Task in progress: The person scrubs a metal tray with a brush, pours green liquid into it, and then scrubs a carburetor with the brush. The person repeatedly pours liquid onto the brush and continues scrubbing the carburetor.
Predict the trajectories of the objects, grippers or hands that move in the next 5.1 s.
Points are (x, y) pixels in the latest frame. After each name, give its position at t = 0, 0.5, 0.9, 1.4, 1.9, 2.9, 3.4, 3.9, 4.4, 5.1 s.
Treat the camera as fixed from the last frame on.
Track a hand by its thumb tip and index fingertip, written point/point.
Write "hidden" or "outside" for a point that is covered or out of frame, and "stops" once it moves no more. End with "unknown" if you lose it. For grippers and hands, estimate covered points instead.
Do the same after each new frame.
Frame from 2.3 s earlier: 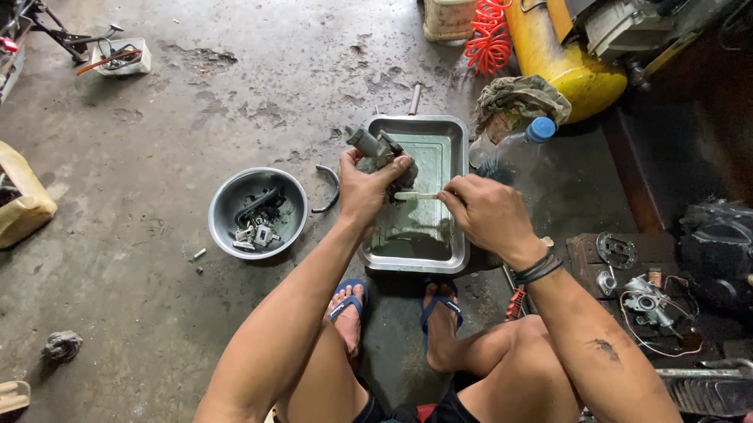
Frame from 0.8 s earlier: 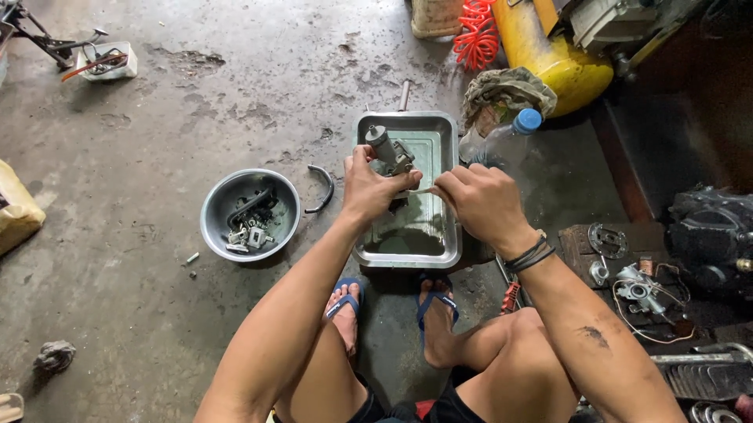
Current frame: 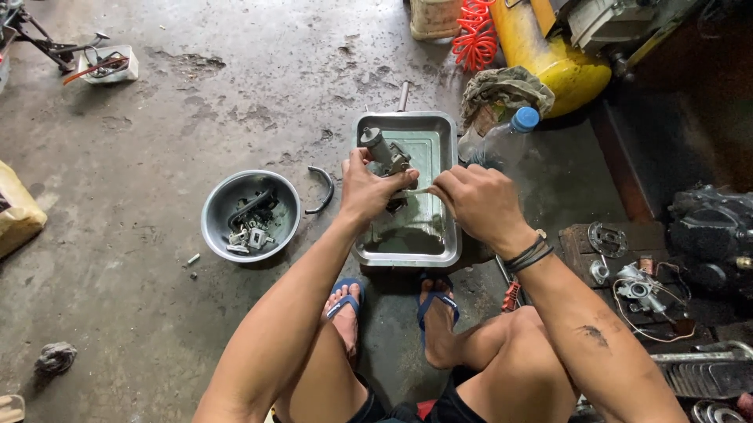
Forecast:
white toothbrush: (421, 192) (420, 199) (425, 200) (429, 193) (420, 197) (445, 201) (427, 193) (427, 188) (426, 189) (412, 200)
right hand: (430, 186)/(442, 187) (431, 195)/(440, 194) (436, 192)/(444, 193) (442, 188)/(450, 186) (429, 190)/(438, 189) (453, 197)/(461, 195) (443, 187)/(451, 186) (442, 181)/(453, 181) (441, 181)/(450, 181) (421, 194)/(434, 193)

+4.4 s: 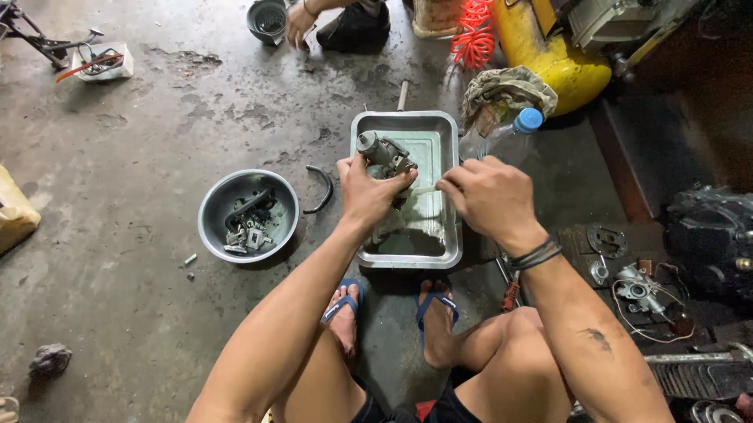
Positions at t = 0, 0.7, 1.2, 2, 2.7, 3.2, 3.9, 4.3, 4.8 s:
white toothbrush: (427, 190) (413, 202) (422, 195) (423, 242) (424, 196) (421, 197) (424, 193) (418, 201) (415, 203)
right hand: (442, 182)/(451, 182) (422, 196)/(434, 194) (433, 187)/(444, 188) (435, 232)/(439, 231) (441, 189)/(450, 189) (436, 192)/(444, 192) (442, 185)/(452, 184) (428, 192)/(439, 194) (425, 195)/(437, 197)

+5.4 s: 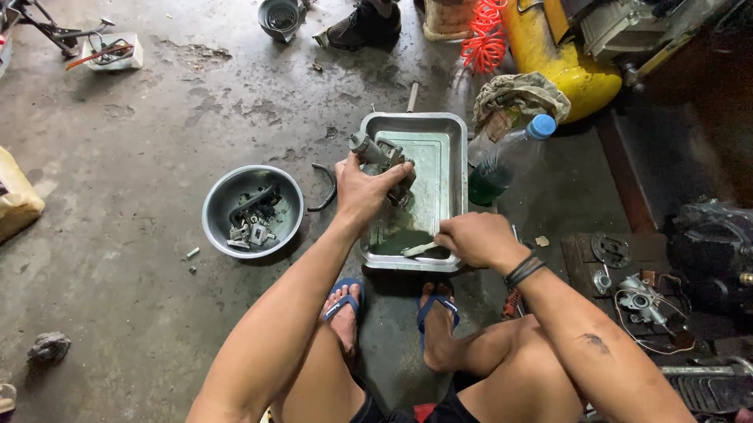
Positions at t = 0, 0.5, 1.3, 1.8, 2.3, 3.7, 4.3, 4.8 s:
white toothbrush: (426, 247) (430, 205) (421, 205) (419, 212) (425, 206) (416, 205) (421, 247) (425, 200)
left hand: (411, 170)/(379, 159) (423, 176)/(390, 164) (422, 180)/(389, 171) (423, 176)/(390, 173) (426, 178)/(390, 168) (420, 169)/(377, 158) (401, 160)/(375, 164) (421, 175)/(384, 169)
right hand: (436, 237)/(444, 239) (447, 199)/(454, 204) (433, 198)/(445, 198) (431, 201)/(445, 201) (440, 198)/(453, 199) (427, 197)/(436, 204) (433, 238)/(438, 238) (441, 195)/(451, 195)

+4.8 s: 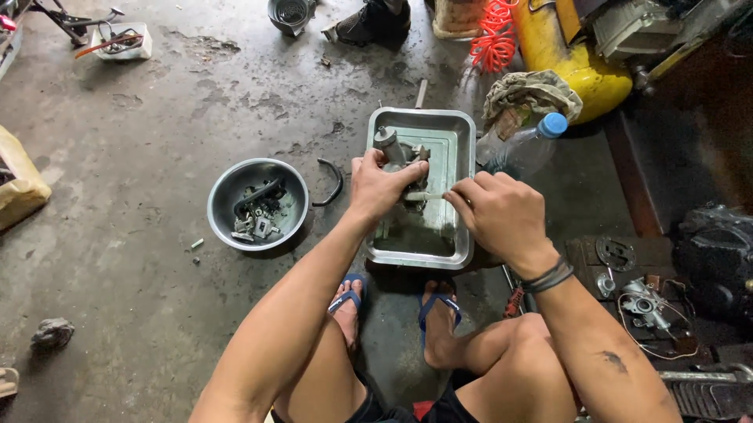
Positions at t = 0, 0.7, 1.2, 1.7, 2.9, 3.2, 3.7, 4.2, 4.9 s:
grey metal carburetor: (402, 159) (402, 156) (406, 159) (408, 159) (384, 164) (374, 168) (387, 160) (385, 159) (390, 165)
white toothbrush: (432, 196) (433, 204) (430, 197) (435, 194) (440, 205) (430, 242) (448, 189) (440, 190) (442, 191)
left hand: (429, 171)/(392, 165) (430, 173)/(391, 160) (428, 177)/(390, 157) (429, 180)/(392, 157) (411, 169)/(365, 168) (398, 165)/(357, 164) (402, 151)/(378, 148) (381, 156)/(364, 153) (397, 158)/(376, 153)
right hand: (449, 192)/(459, 192) (446, 198)/(458, 202) (442, 193)/(452, 194) (448, 187)/(458, 187) (460, 202)/(461, 205) (444, 236)/(447, 230) (466, 190)/(469, 190) (457, 189)/(459, 192) (457, 190)/(460, 193)

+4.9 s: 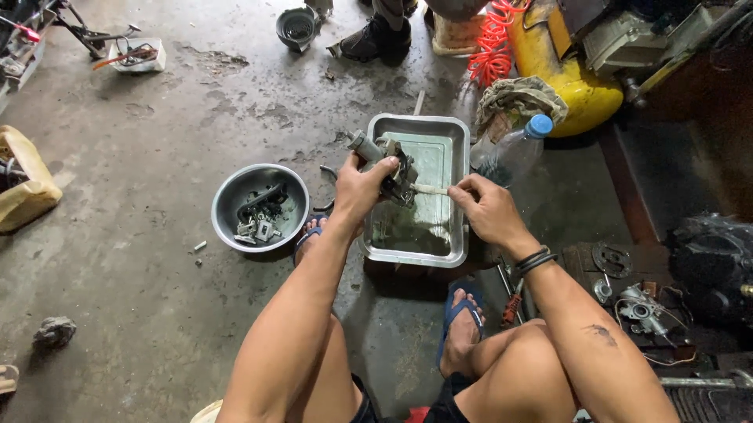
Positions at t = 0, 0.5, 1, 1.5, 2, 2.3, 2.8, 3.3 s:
white toothbrush: (437, 190) (427, 197) (415, 201) (415, 204) (427, 244) (443, 187) (427, 197) (439, 190)
left hand: (394, 157)/(374, 154) (407, 174)/(383, 158) (401, 176)/(378, 161) (405, 181)/(377, 165) (391, 166)/(371, 157) (391, 161)/(379, 157) (396, 172)/(387, 165) (396, 173)/(388, 166)
right hand: (451, 189)/(454, 193) (442, 189)/(450, 195) (430, 192)/(440, 195) (429, 197)/(439, 197) (437, 234)/(446, 234) (459, 186)/(467, 191) (442, 194)/(450, 194) (455, 185)/(460, 190)

